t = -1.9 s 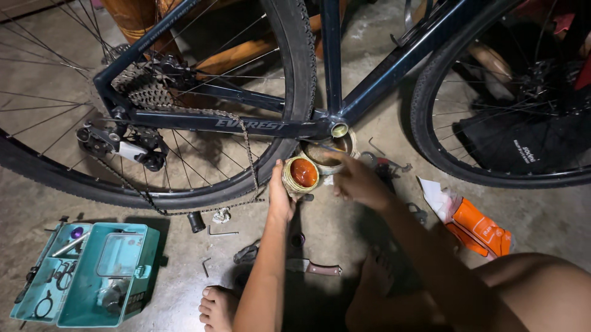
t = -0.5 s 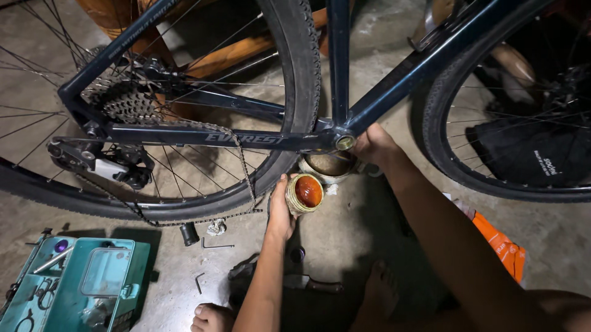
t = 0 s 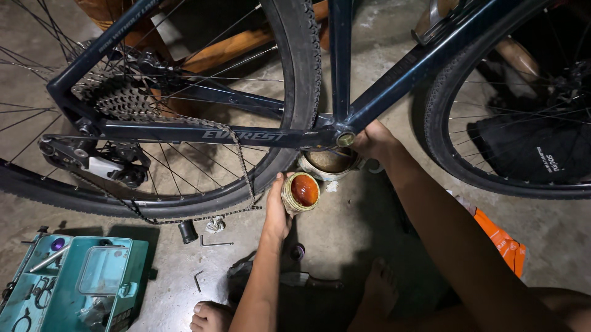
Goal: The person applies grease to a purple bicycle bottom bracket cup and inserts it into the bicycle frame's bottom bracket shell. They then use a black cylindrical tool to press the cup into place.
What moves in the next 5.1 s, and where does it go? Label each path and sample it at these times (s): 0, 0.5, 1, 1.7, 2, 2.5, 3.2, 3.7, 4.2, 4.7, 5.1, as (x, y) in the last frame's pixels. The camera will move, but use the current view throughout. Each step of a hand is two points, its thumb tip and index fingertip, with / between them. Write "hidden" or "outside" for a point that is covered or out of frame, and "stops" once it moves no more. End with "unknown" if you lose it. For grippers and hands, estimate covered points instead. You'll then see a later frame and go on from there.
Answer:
right hand: (355, 111)/(341, 117) (335, 132)/(332, 123) (351, 107)/(339, 116) (349, 127)/(338, 138) (358, 87)/(341, 126) (352, 127)/(329, 140) (347, 95)/(338, 115) (360, 126)/(345, 131) (345, 125)/(329, 125) (356, 120)/(343, 123) (375, 156)/(367, 154)

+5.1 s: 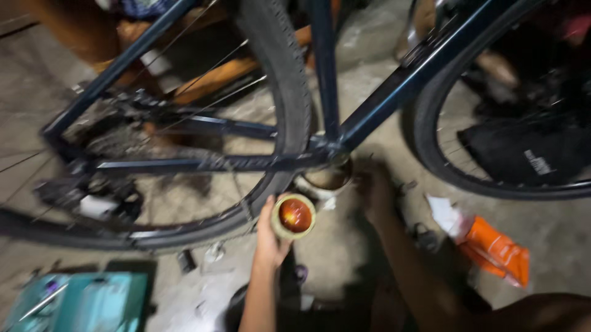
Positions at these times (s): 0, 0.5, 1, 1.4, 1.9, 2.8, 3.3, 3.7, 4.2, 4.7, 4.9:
jar of orange grease: (294, 216) (292, 233) (287, 233) (279, 230) (286, 233) (306, 239) (342, 266) (347, 245) (337, 254) (347, 258) (347, 258)
left hand: (270, 198)/(290, 196) (267, 212)/(289, 209) (262, 212)/(284, 209) (254, 211)/(276, 207) (261, 212)/(283, 210) (277, 231)/(298, 221) (314, 247)/(329, 239) (303, 241)/(313, 235) (239, 275)/(244, 265) (235, 281)/(239, 275) (233, 276)/(236, 269)
right hand: (372, 167)/(363, 166) (335, 181)/(355, 150) (320, 181)/(340, 157) (346, 167)/(341, 152) (325, 175)/(333, 146) (325, 203)/(324, 176) (342, 299)/(338, 235) (340, 269)/(357, 217) (334, 275)/(345, 231) (304, 279)/(299, 259) (306, 279)/(300, 259)

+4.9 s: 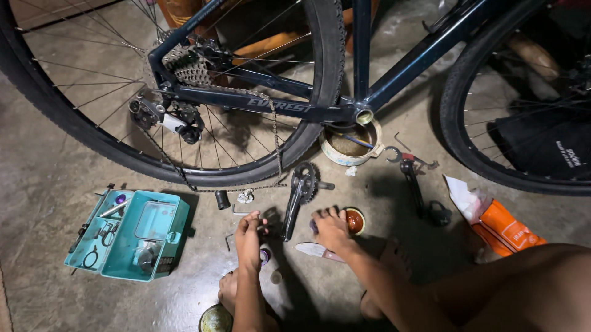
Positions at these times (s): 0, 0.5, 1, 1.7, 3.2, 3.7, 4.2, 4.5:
purple bottom bracket cup: (314, 225) (356, 183) (447, 210) (456, 230) (462, 174) (403, 177) (374, 176) (368, 178)
left hand: (255, 217)/(258, 213) (335, 183)/(340, 165) (413, 226)/(414, 187) (418, 241)/(432, 215) (309, 170)/(306, 151) (213, 202)/(211, 205) (224, 207)/(210, 208) (225, 208)/(214, 208)
right hand: (317, 235)/(314, 217) (358, 203)/(362, 168) (436, 244)/(458, 183) (422, 249)/(462, 192) (432, 188)/(479, 172) (388, 195)/(421, 167) (364, 194)/(389, 168) (358, 198)/(384, 171)

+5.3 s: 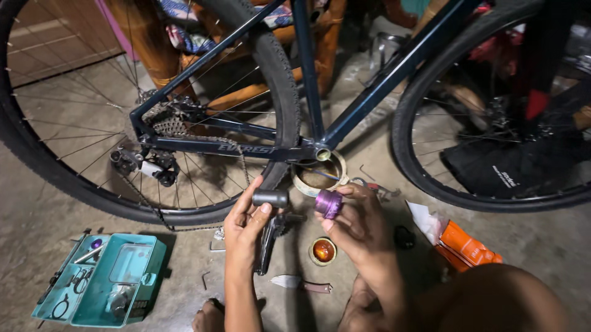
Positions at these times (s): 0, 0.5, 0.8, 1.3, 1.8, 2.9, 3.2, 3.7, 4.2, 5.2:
purple bottom bracket cup: (329, 204) (355, 226) (369, 226) (392, 237) (385, 231) (361, 233) (358, 235) (357, 236) (357, 232) (332, 227)
black cylindrical sleeve: (271, 198) (335, 238) (355, 246) (379, 248) (365, 233) (340, 258) (338, 260) (339, 258) (346, 265) (310, 246)
left hand: (268, 207)/(261, 180) (314, 228)/(295, 188) (328, 232)/(308, 191) (353, 246)/(328, 198) (356, 237)/(323, 192) (268, 208)/(317, 153) (270, 219)/(316, 165) (272, 225)/(324, 172) (263, 245)/(310, 199) (242, 197)/(278, 166)
right hand: (328, 225)/(339, 191) (358, 250)/(365, 209) (373, 253)/(381, 212) (395, 270)/(413, 224) (388, 260)/(402, 217) (371, 252)/(367, 217) (366, 246)/(359, 215) (366, 249)/(357, 218) (370, 239)/(362, 214) (343, 240)/(344, 213)

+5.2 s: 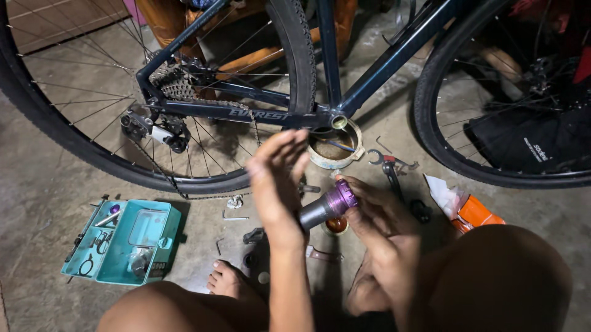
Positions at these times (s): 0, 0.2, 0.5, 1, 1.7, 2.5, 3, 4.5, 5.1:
purple bottom bracket cup: (342, 197) (344, 199) (354, 204) (355, 190) (324, 188) (305, 183) (320, 184) (355, 225) (341, 214)
black cylindrical sleeve: (315, 212) (322, 214) (326, 213) (339, 174) (320, 170) (324, 167) (339, 169) (397, 248) hidden
left hand: (245, 162)/(284, 131) (289, 152)/(322, 133) (269, 157)/(306, 151) (327, 182)/(335, 177) (309, 186)/(314, 174) (313, 185)/(308, 169) (334, 195)/(317, 169) (360, 251)/(359, 193) (358, 244)/(339, 189)
right hand: (353, 211)/(354, 183) (358, 213)/(356, 185) (365, 220)/(361, 185) (346, 206)/(358, 182) (353, 235)/(345, 227) (353, 230)/(343, 226) (379, 187)/(358, 169) (423, 202)/(380, 199) (390, 228)/(360, 211)

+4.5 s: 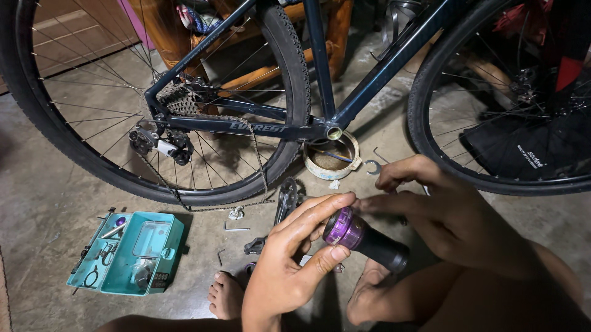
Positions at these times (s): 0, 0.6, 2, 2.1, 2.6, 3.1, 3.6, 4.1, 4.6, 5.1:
purple bottom bracket cup: (344, 229) (333, 220) (334, 190) (337, 180) (341, 175) (351, 152) (341, 140) stops
black cylindrical sleeve: (383, 249) hidden (341, 166) (344, 156) (329, 157) (344, 139) hidden hidden hidden hidden
left hand: (349, 253)/(348, 198) (348, 247)/(331, 196) (348, 199)/(327, 172) (349, 197)/(331, 170) (333, 177)/(333, 168) (306, 187)/(297, 169) (302, 188)/(294, 175) (304, 188)/(297, 174) (300, 188)/(293, 174) (297, 187)/(290, 174)
right hand: (409, 208)/(368, 205) (378, 232)/(349, 216) (351, 209)/(344, 180) (352, 195)/(345, 172) (346, 178)/(347, 170) (352, 152)/(356, 146) (333, 142)/(346, 132) (327, 139)/(343, 137) (338, 131)/(336, 139) (342, 132)/(350, 140)

